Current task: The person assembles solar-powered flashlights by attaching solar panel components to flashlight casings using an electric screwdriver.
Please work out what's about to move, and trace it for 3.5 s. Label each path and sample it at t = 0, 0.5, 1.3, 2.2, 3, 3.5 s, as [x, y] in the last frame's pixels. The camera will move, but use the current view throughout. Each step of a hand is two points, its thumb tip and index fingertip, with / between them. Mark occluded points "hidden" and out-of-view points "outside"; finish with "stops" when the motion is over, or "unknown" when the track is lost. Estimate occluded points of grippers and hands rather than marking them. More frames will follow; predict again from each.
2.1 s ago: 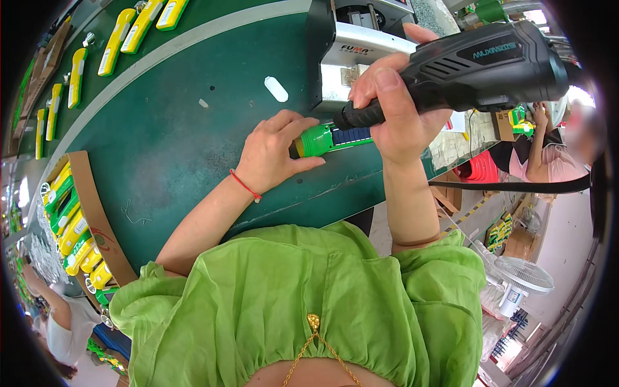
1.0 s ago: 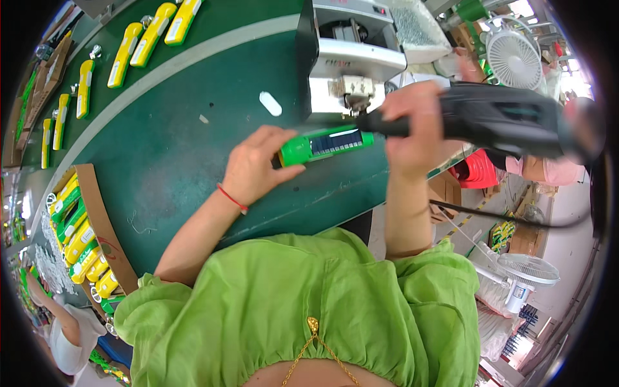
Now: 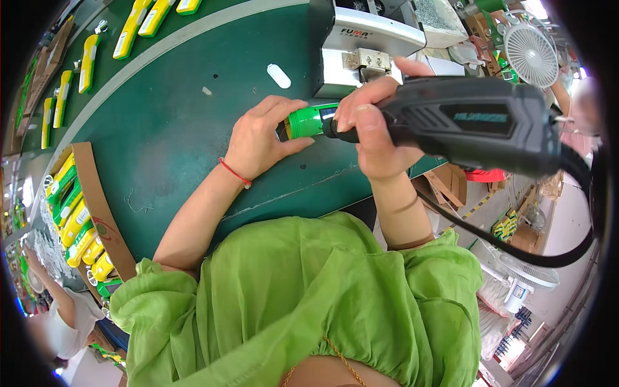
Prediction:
black electric screwdriver: [455, 121] [419, 141] [408, 150] [472, 132] [423, 128] [430, 135]
green and yellow solar flashlight: [321, 120] [316, 122] [325, 122] [277, 125] [222, 27] outside
green and yellow solar flashlight: [158, 15] [158, 15] [158, 15] [158, 15] [158, 15] outside
green and yellow solar flashlight: [190, 5] [190, 5] [190, 5] [190, 5] [190, 5] outside
left hand: [305, 139]/[305, 106] [305, 143]/[304, 110] [305, 145]/[304, 113] [250, 133]/[254, 116] [217, 53]/[210, 36] outside
right hand: [354, 108]/[398, 56] [331, 133]/[369, 80] [324, 135]/[361, 100] [430, 126]/[454, 95] [369, 136]/[402, 95] [381, 143]/[407, 100]

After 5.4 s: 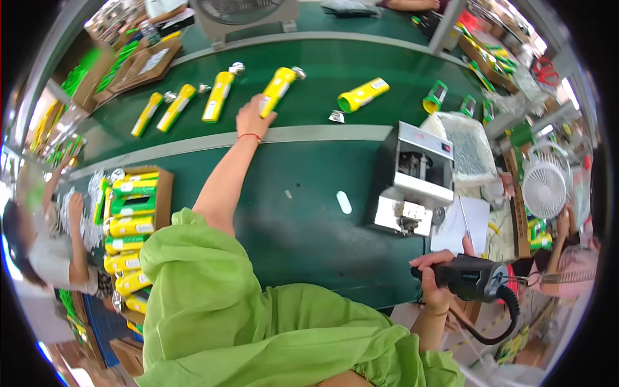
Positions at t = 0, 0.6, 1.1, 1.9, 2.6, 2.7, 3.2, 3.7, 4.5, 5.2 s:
black electric screwdriver: [464, 277] [500, 223] [459, 198] [451, 209] [449, 239] [475, 250] [475, 200] [460, 264] [440, 267] [438, 263]
green and yellow solar flashlight: [276, 92] [328, 249] [341, 242] [340, 242] [341, 241] [343, 240] [346, 241] [345, 241] [347, 237] [344, 235]
left hand: [274, 117]/[256, 95] [345, 258]/[356, 233] [365, 260]/[367, 233] [366, 261]/[367, 234] [359, 259]/[363, 236] [360, 257]/[364, 234] [364, 255]/[366, 232] [362, 252]/[366, 231] [305, 253]/[317, 225] [306, 250]/[318, 224]
right hand: [424, 264]/[465, 232] [455, 208]/[493, 178] [427, 193]/[450, 175] [396, 211]/[423, 194] [398, 223]/[434, 206] [435, 226]/[476, 207] [428, 202]/[455, 166] [408, 245]/[448, 221] [388, 249]/[416, 229] [385, 250]/[415, 229]

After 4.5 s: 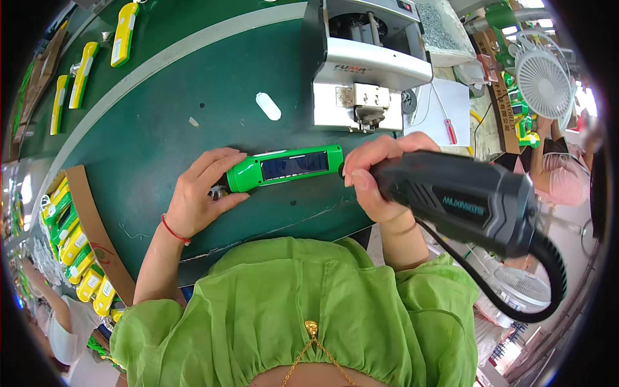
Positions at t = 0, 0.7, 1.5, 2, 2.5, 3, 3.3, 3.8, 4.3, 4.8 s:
black electric screwdriver: [445, 195] [441, 189] [503, 207] [510, 112] [525, 120] [493, 110] [478, 131] [450, 120] [508, 170] [489, 102]
green and yellow solar flashlight: [285, 167] [284, 165] [307, 168] [334, 165] [335, 164] [340, 163] [342, 165] [333, 167] [346, 164] [345, 164]
left hand: [244, 197]/[245, 157] [244, 193]/[246, 155] [268, 190]/[273, 155] [296, 186]/[299, 151] [295, 187]/[300, 152] [302, 186]/[307, 151] [310, 185]/[313, 150] [312, 188]/[315, 154] [310, 186]/[312, 152] [307, 185]/[310, 151]
right hand: [355, 171]/[396, 135] [351, 173]/[395, 137] [429, 188]/[483, 118] [438, 97]/[469, 41] [445, 95]/[486, 44] [426, 95]/[438, 77] [389, 124]/[426, 64] [347, 117]/[382, 87] [445, 130]/[497, 87] [412, 85]/[416, 92]

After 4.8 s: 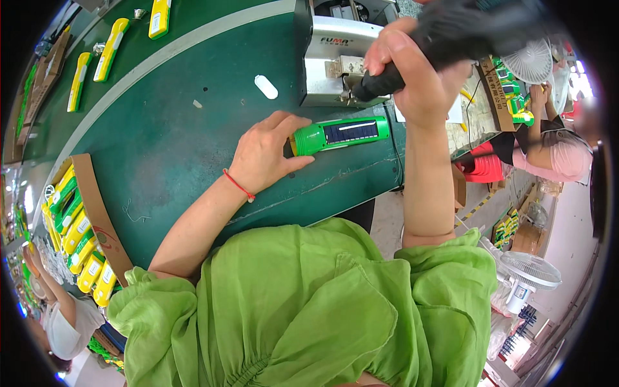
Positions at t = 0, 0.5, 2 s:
black electric screwdriver: [450, 44] [453, 131] [447, 125]
green and yellow solar flashlight: [339, 134] [327, 137] outside
left hand: [305, 158]/[306, 124] [309, 156]/[310, 125] [218, 2]/outside
right hand: [382, 39]/[386, 45] [371, 120]/[408, 68] [372, 120]/[409, 74]

